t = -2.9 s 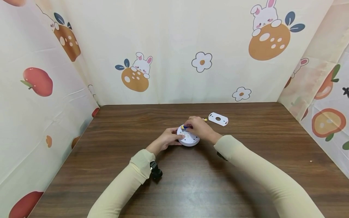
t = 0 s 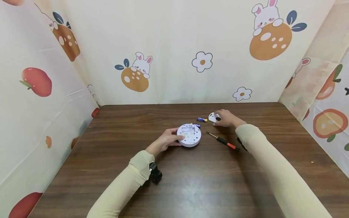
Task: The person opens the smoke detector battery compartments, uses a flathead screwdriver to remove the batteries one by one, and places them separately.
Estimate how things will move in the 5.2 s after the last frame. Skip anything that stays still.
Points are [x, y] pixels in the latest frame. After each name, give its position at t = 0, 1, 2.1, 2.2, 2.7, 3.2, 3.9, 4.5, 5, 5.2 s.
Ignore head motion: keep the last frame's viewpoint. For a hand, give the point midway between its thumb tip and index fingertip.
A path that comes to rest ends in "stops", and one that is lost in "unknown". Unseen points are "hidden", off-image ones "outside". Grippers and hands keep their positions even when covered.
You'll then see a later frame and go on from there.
white oblong mounting plate: [216, 118] [220, 120] [192, 133] [192, 134] [189, 135] stops
right hand: [216, 119] [218, 121] [191, 135] [189, 137] [187, 139] [186, 139] [186, 139] [195, 137] stops

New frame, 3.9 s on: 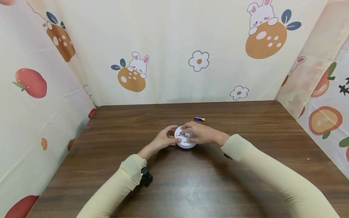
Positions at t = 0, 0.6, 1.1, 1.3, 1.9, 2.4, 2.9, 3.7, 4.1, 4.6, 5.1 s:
round white smoke detector: [185, 137] [187, 137] [187, 136] [187, 136] [186, 137] [187, 137] [188, 137] [188, 133] [187, 132] [187, 131] [188, 129]
right hand: [184, 138] [193, 136] [193, 136] [193, 137] [193, 135] [195, 133] [195, 134] [196, 132] [195, 130] [195, 126] [195, 129]

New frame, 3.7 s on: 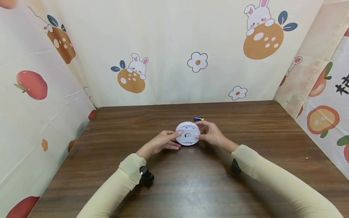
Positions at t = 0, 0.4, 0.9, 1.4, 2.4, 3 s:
right hand: [195, 132] [194, 130] [194, 126] [194, 129] [193, 136] [193, 140]

